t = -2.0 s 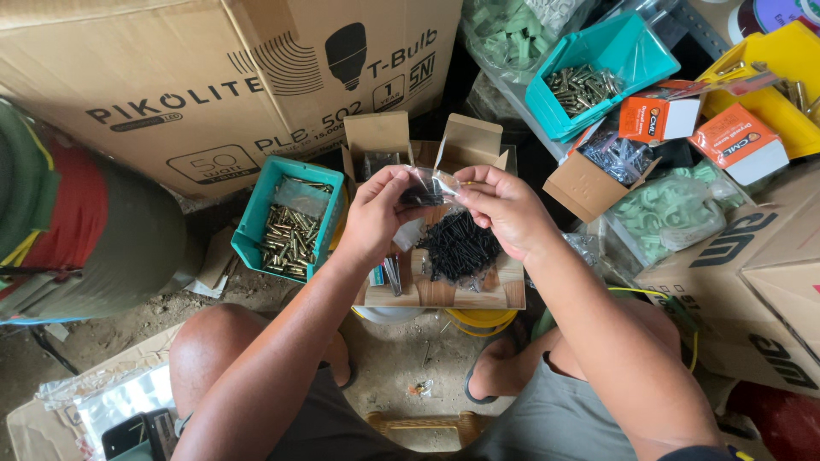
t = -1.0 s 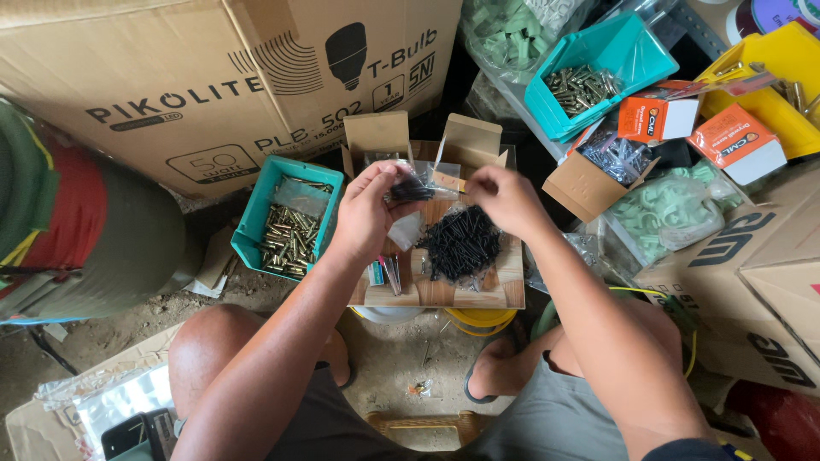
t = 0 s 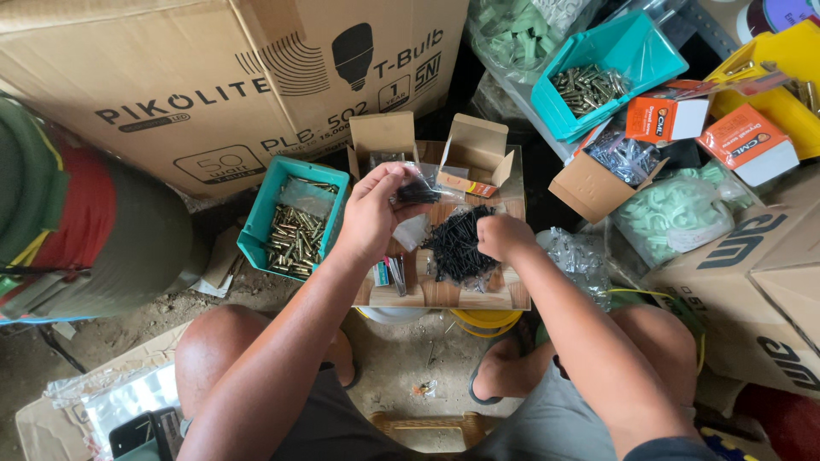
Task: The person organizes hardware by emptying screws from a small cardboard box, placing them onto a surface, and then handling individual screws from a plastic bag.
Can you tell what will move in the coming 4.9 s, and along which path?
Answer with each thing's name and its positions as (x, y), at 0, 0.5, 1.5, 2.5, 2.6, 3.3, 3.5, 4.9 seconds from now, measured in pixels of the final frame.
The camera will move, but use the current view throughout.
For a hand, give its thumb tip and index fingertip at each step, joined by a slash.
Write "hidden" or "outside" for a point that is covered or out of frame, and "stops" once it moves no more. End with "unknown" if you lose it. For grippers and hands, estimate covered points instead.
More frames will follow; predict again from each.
small clear plastic bag of black screws: (420, 187) (418, 182) (427, 190) (420, 183) (420, 183) (421, 183) (421, 182) (437, 199)
pinch of black screws: hidden (481, 185) (450, 186) hidden hidden hidden hidden hidden
left hand: (398, 171)/(411, 172) (393, 166)/(407, 166) (405, 175)/(420, 176) (396, 166)/(409, 169) (397, 167)/(409, 170) (397, 168)/(408, 170) (394, 166)/(408, 168) (420, 181)/(435, 185)
right hand: (482, 241)/(482, 241) (495, 190)/(497, 182) (456, 186)/(449, 183) (475, 271)/(477, 260) (474, 262)/(474, 253) (479, 223)/(475, 231) (482, 191)/(478, 194) (454, 186)/(460, 182)

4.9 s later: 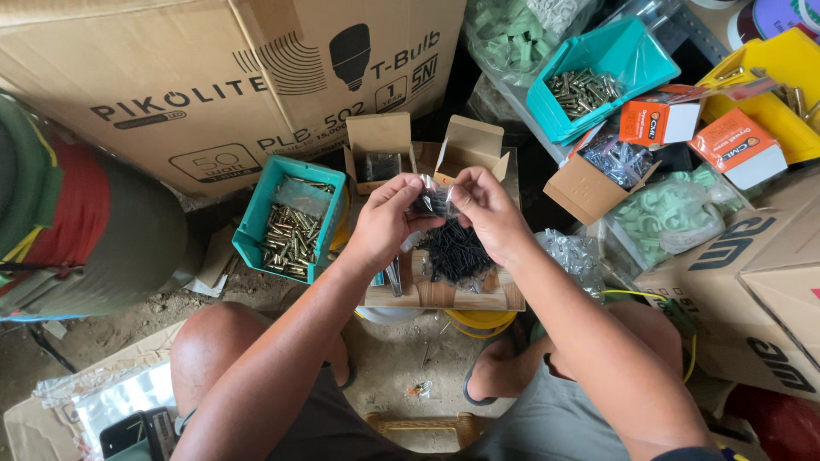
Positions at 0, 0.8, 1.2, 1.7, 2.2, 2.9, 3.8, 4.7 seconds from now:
small clear plastic bag of black screws: (433, 200) (422, 187) (421, 187) (419, 187) (419, 187) (415, 183) (427, 192) (425, 191)
left hand: (416, 182)/(431, 185) (398, 174)/(411, 174) (398, 171)/(412, 172) (397, 172)/(411, 172) (398, 172)/(412, 173) (391, 169)/(406, 168) (406, 176)/(422, 178) (405, 176)/(420, 177)
right hand: (450, 186)/(456, 183) (475, 176)/(473, 181) (463, 211)/(463, 214) (460, 228)/(463, 225) (465, 229)/(464, 225) (486, 170)/(486, 163) (463, 195)/(457, 187) (466, 200)/(465, 166)

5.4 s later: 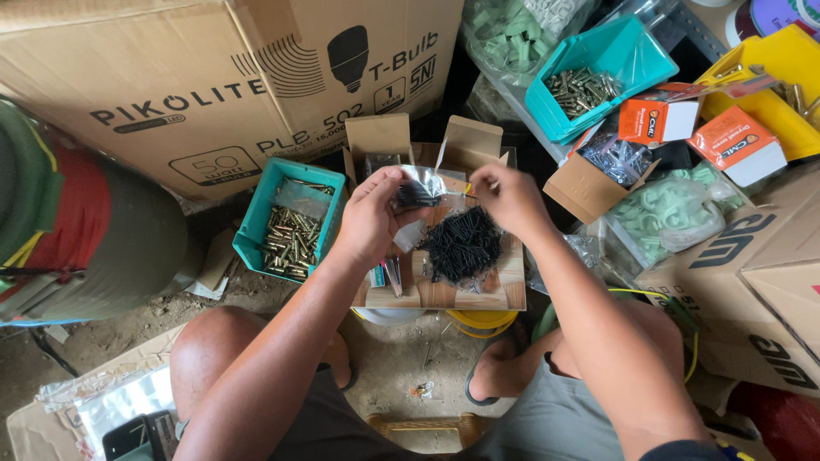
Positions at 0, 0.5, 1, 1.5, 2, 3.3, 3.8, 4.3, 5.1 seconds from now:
pinch of black screws: hidden hidden hidden (477, 173) (451, 184) hidden hidden hidden hidden
left hand: (397, 174)/(405, 177) (396, 174)/(406, 178) (387, 166)/(398, 170) (388, 165)/(401, 168) (398, 172)/(412, 173) (411, 179)/(423, 184) (393, 170)/(406, 173) stops
right hand: (478, 185)/(470, 184) (462, 229)/(455, 229) (457, 190)/(457, 183) (482, 182)/(481, 169) (463, 193)/(460, 179) (457, 185)/(456, 182) (457, 208)/(456, 211) (461, 239)/(466, 234) (475, 172)/(471, 169)

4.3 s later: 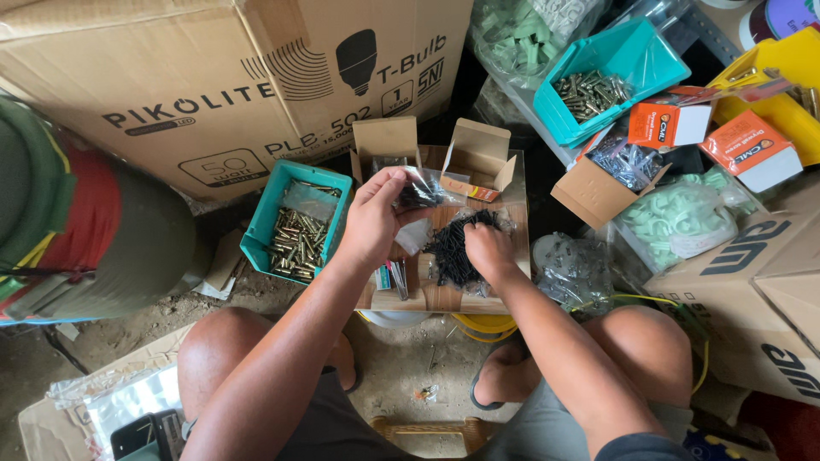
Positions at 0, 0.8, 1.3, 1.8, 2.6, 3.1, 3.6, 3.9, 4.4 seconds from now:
small clear plastic bag of black screws: (423, 190) (421, 189) (423, 188) (430, 191) (438, 202) (425, 191) stops
pinch of black screws: hidden (493, 165) (479, 187) (456, 187) hidden hidden hidden hidden hidden
left hand: (401, 176)/(416, 179) (398, 172)/(412, 177) (397, 172)/(411, 175) (405, 175)/(421, 177) (419, 185)/(435, 190) (403, 178)/(417, 179) stops
right hand: (468, 243)/(472, 238) (482, 177)/(478, 174) (493, 173)/(493, 163) (464, 194)/(466, 179) (455, 201)/(458, 183) (482, 178)/(479, 183) (463, 227)/(462, 234) (454, 242)/(460, 239) (456, 242)/(463, 244)

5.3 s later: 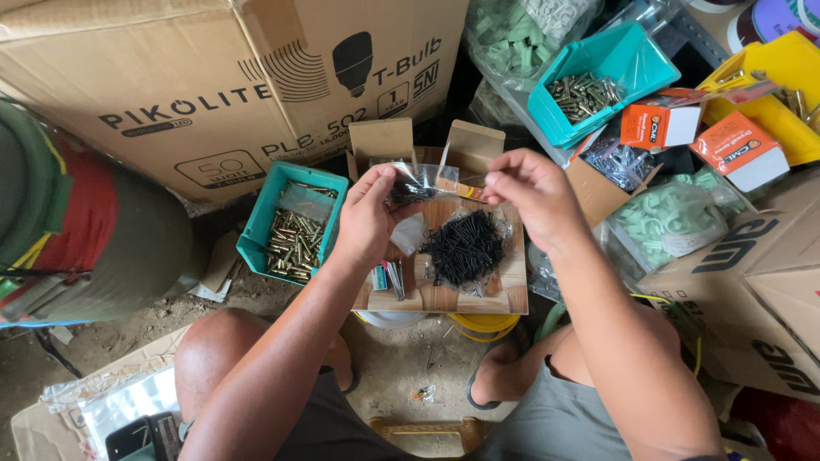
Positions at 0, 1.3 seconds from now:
small clear plastic bag of black screws: (415, 186) (436, 202)
left hand: (389, 171)/(403, 173) (414, 184)/(430, 188)
right hand: (488, 177)/(490, 168) (457, 196)/(459, 187)

